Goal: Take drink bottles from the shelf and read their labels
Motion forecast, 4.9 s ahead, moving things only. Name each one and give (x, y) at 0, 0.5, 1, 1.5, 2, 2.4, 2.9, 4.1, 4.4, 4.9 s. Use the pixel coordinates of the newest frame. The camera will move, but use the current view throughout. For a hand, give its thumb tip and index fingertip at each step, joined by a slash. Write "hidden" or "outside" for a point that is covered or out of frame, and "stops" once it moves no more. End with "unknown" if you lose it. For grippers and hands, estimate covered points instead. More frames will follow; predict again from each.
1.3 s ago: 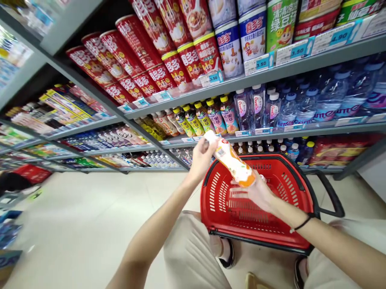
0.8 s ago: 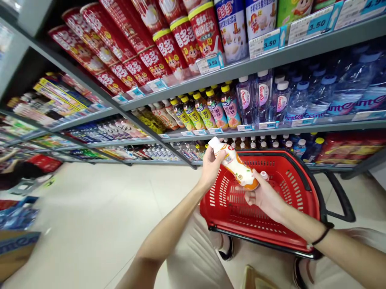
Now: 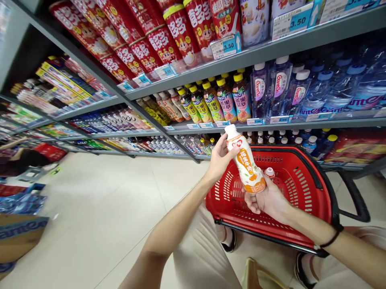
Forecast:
white and orange drink bottle: (245, 160) (235, 159) (239, 162) (241, 159) (238, 158) (236, 160) (240, 165) stops
left hand: (239, 148)/(233, 133) (224, 136)/(229, 133) (221, 137)/(230, 135) (218, 136)/(230, 137) (219, 138)/(224, 138) (219, 138)/(223, 140) (222, 139)/(225, 142) (220, 139)/(221, 143) stops
right hand: (259, 171)/(244, 192) (250, 178)/(245, 179) (247, 184)/(261, 171) (252, 179)/(268, 165) (250, 180)/(262, 166) (256, 171)/(254, 176) (262, 166)/(252, 186) (252, 177)/(249, 180) (258, 171)/(250, 185) (261, 170)/(253, 193)

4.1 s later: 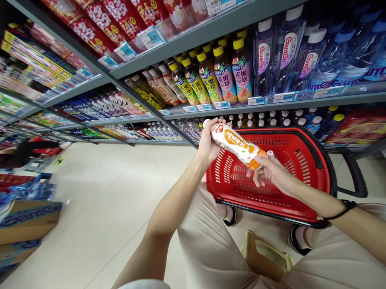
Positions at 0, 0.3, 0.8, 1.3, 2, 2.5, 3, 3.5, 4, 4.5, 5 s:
right hand: (253, 156)/(249, 161) (259, 151)/(250, 165) (262, 149)/(254, 173) (255, 157)/(255, 158) (261, 152)/(250, 166) (259, 152)/(251, 161) (251, 160)/(252, 161) (259, 152)/(248, 170) (257, 152)/(248, 170) (261, 149)/(249, 157) (272, 141)/(254, 159)

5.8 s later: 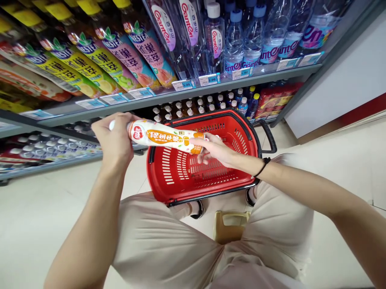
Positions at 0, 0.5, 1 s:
white and orange drink bottle: (162, 135) (168, 139) (171, 140)
left hand: (133, 118)/(136, 122) (129, 119)/(141, 129) (146, 124)/(143, 136)
right hand: (185, 141)/(195, 142) (199, 129)/(193, 150) (188, 147)/(197, 147)

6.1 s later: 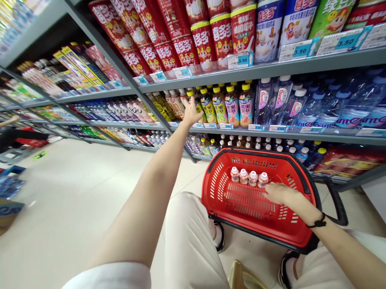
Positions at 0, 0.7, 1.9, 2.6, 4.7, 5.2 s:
yellow-green Nestea bottle: (195, 108) (223, 122) (255, 162) (272, 175) (265, 186) (244, 160)
left hand: (202, 113)/(196, 96) (233, 128)/(224, 107) (258, 158)/(253, 126) (282, 199)/(280, 154) (281, 181)/(265, 164) (245, 139)/(239, 139)
right hand: (265, 193)/(267, 193) (255, 168)/(251, 169) (262, 165)/(248, 171) (258, 166)/(247, 167) unknown

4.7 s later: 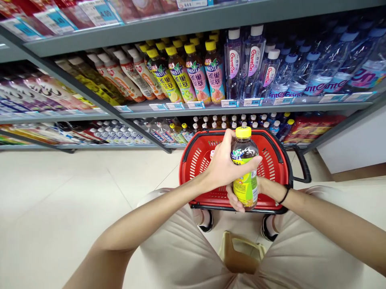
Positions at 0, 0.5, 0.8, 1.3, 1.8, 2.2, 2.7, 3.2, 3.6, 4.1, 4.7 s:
yellow-green Nestea bottle: (245, 169) (220, 142) (215, 141) (213, 143) stops
left hand: (262, 160)/(243, 143) (218, 117)/(211, 119) (208, 114)/(209, 120) (206, 115)/(208, 118) (206, 116)/(209, 119) (207, 117)/(210, 119) stops

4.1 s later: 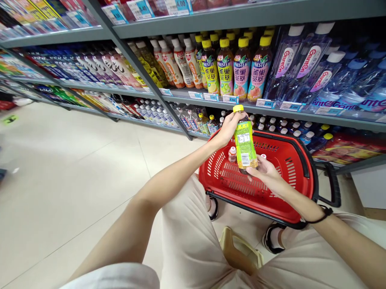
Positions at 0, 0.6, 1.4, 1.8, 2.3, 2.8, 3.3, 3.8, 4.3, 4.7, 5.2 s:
right hand: (246, 167)/(244, 158) (246, 168)/(244, 158) (246, 168)/(244, 158) (246, 168)/(245, 159) (246, 168)/(245, 159) (246, 168)/(244, 158) (245, 168)/(244, 159) (245, 168)/(244, 160) (245, 168)/(244, 159) (245, 168)/(244, 159) (243, 166)/(251, 154)

